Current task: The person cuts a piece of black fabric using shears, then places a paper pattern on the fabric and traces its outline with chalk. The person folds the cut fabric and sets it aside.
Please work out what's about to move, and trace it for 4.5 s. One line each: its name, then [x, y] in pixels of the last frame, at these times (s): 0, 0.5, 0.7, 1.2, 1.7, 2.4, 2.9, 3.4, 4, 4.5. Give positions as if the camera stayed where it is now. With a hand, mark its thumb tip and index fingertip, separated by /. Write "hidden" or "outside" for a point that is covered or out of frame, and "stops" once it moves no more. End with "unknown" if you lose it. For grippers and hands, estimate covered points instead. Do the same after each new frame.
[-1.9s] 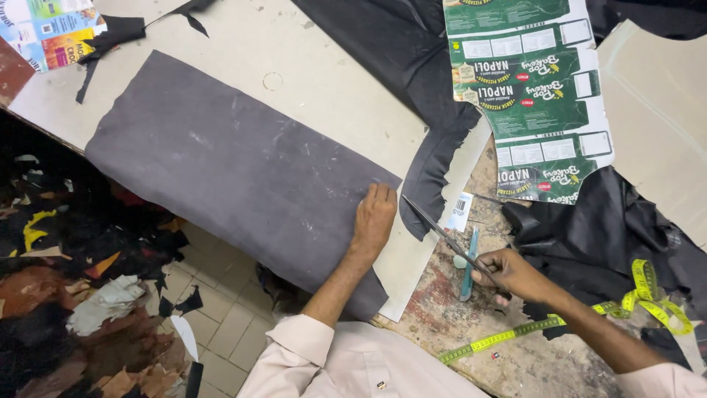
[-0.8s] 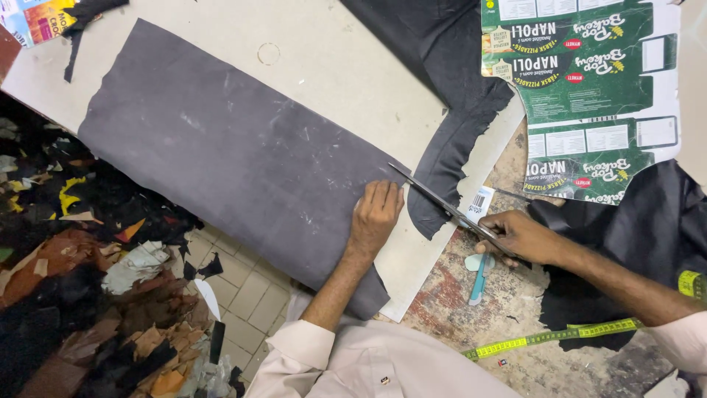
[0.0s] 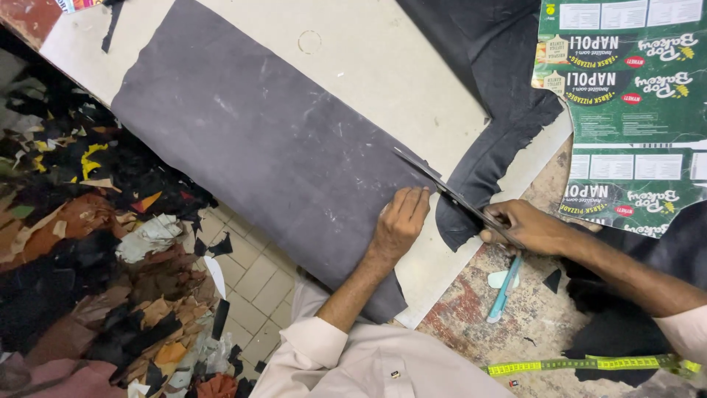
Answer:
large metal shears: [458, 200] [457, 197] [449, 184] [437, 176] [423, 164] [389, 137] [383, 126] [361, 112] [331, 94] [321, 93]
left hand: [425, 197]/[422, 190] [426, 196]/[424, 189] [427, 196]/[425, 188] [424, 193]/[422, 186] [419, 191]/[416, 184] [415, 193]/[412, 184] [414, 190]/[412, 182] [414, 192]/[410, 184] [410, 192]/[407, 187] [410, 195]/[405, 189]
right hand: [478, 240]/[495, 240] [477, 232]/[494, 236] [467, 224]/[487, 224] [451, 210]/[471, 213] [435, 198]/[456, 199] [399, 170]/[422, 173] [393, 161]/[418, 163] [373, 147]/[403, 146] [338, 127]/[371, 133] [330, 121]/[355, 130]

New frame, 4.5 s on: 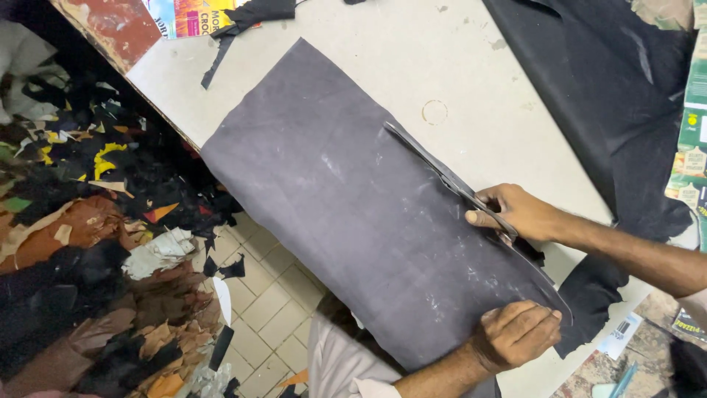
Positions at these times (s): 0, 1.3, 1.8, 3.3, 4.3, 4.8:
large metal shears: [453, 181] [422, 149] [402, 130] [362, 88] [500, 90] [522, 136]
large grey-backed leather panel: [370, 221] [370, 221] [370, 221] [370, 221] [386, 233] [372, 228]
left hand: [556, 321]/[556, 316] [560, 313]/[559, 309] [563, 314]/[561, 307] [565, 312]/[561, 301] [550, 301]/[549, 297] [542, 287]/[540, 284]
right hand: [464, 217]/[484, 227] [428, 185]/[456, 190] [403, 163]/[433, 170] [364, 121]/[399, 127] [511, 146]/[536, 122] [560, 180]/[571, 158]

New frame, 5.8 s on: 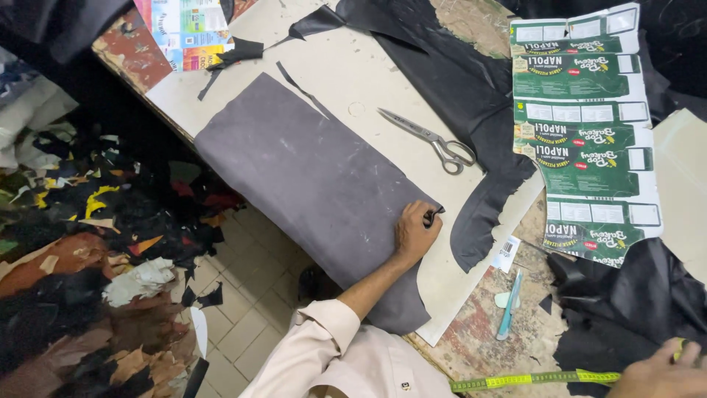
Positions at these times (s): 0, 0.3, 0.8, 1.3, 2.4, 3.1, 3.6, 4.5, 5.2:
large metal shears: [431, 138] [431, 138] [431, 138] [431, 138] [414, 140] [602, 369] [615, 370] stops
large grey-backed leather panel: [315, 193] [306, 195] [306, 195] [306, 195] [306, 195] [306, 195] [306, 195] [316, 209] [311, 174]
long thin leather strip: [307, 95] [307, 95] [320, 116] [305, 84] stops
left hand: [438, 216]/[434, 212] [401, 187]/[404, 179] [280, 76]/[287, 79] [221, 107]/[205, 87] [220, 142]/[208, 125] [217, 144]/[205, 126] [217, 128]/[205, 113] [220, 134]/[210, 121] [220, 131]/[218, 122]
right hand: [639, 328]/[652, 324] [449, 308]/[449, 293] [375, 279]/[384, 260] [376, 277]/[384, 260] [441, 161]/[440, 152] [564, 369]/[583, 387] [465, 327]/[477, 322] [398, 316]/[411, 313] [357, 248]/[387, 262]

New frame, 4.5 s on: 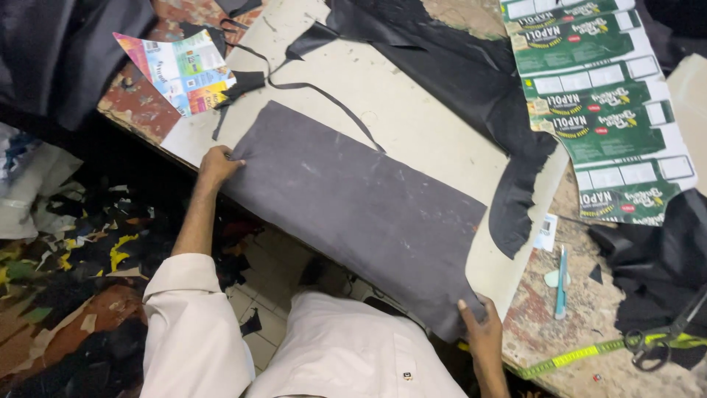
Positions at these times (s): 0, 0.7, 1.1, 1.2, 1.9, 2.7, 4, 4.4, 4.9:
large grey-backed leather panel: [353, 216] [336, 178] [350, 146] [353, 121] [349, 176] [331, 159] [294, 119] [319, 96] outside
small grey leather pieces: [237, 6] [237, 6] [237, 6] [237, 6] outside outside [256, 104] [311, 48] outside
left hand: [245, 162]/[232, 152] [247, 160]/[242, 152] [276, 65]/[287, 55] [272, 32]/[284, 22] outside outside [274, 122]/[257, 116] [317, 80]/[318, 62] outside
right hand: [459, 302]/[469, 297] [402, 245]/[434, 253] [464, 179]/[486, 170] [476, 162]/[499, 152] [417, 241]/[448, 230] [407, 233]/[439, 219] [372, 197]/[380, 187] [454, 249]/[458, 244] [590, 247]/[610, 226]

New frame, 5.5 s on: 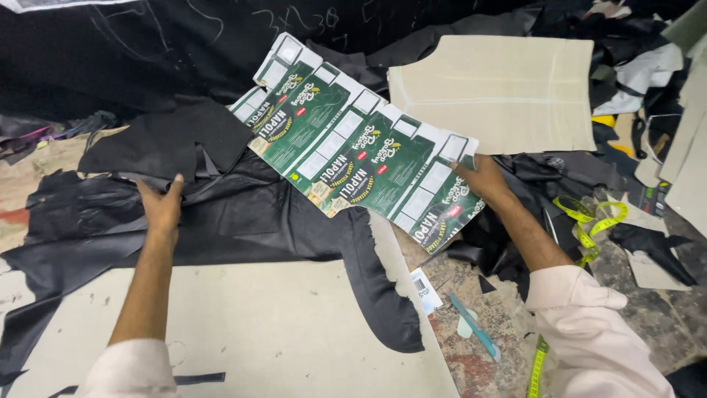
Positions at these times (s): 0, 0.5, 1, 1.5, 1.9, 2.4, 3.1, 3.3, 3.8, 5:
large grey-backed leather panel: [177, 144] [200, 185] stops
long thin leather strip: [193, 379] [193, 379] [193, 379] [193, 379] outside outside outside stops
small grey leather pieces: [149, 149] [190, 186] stops
green printed cardboard pattern: [353, 144] [610, 80] [587, 128] [543, 193] stops
black leather hide with ragged edges: [221, 221] [221, 221] [221, 221] [221, 221] [183, 269] [213, 374] outside outside outside outside
left hand: [180, 178]/[145, 170] [65, 317]/[29, 311] [9, 346]/outside outside outside outside outside outside outside outside
right hand: [452, 163]/[455, 161] [642, 122]/[649, 114] [376, 269]/[379, 234] [366, 288]/[372, 247] [435, 300]/[420, 284] outside outside outside outside [347, 391]/[351, 350]

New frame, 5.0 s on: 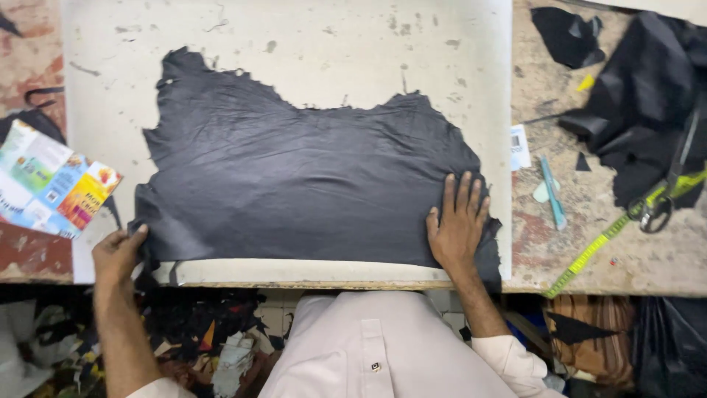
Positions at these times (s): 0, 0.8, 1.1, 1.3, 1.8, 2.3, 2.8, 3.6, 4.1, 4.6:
long thin leather strip: [173, 273] [173, 273] [173, 273] [173, 273] [188, 251] hidden hidden hidden hidden hidden
black leather hide with ragged edges: [309, 182] [300, 177] [282, 176] [278, 166] [266, 173] [275, 161] [277, 156] [301, 174] [323, 166] [324, 169]
left hand: [144, 226]/[139, 232] [133, 217]/[126, 222] [122, 219]/[114, 221] [123, 221]/[116, 224] [172, 258]/[167, 244] [76, 364]/[46, 374] [285, 193]/[272, 150] [215, 77]/[186, 44] [213, 38]/[204, 30] [203, 28]/[189, 11]
right hand: [435, 210]/[453, 177] [401, 187]/[444, 165] [213, 208]/[228, 162] [154, 233]/[141, 182] [242, 182]/[206, 155] [207, 70]/[205, 27] [209, 58]/[219, 43] [269, 220]/[271, 173] [475, 198]/[517, 176] [476, 198]/[517, 177]

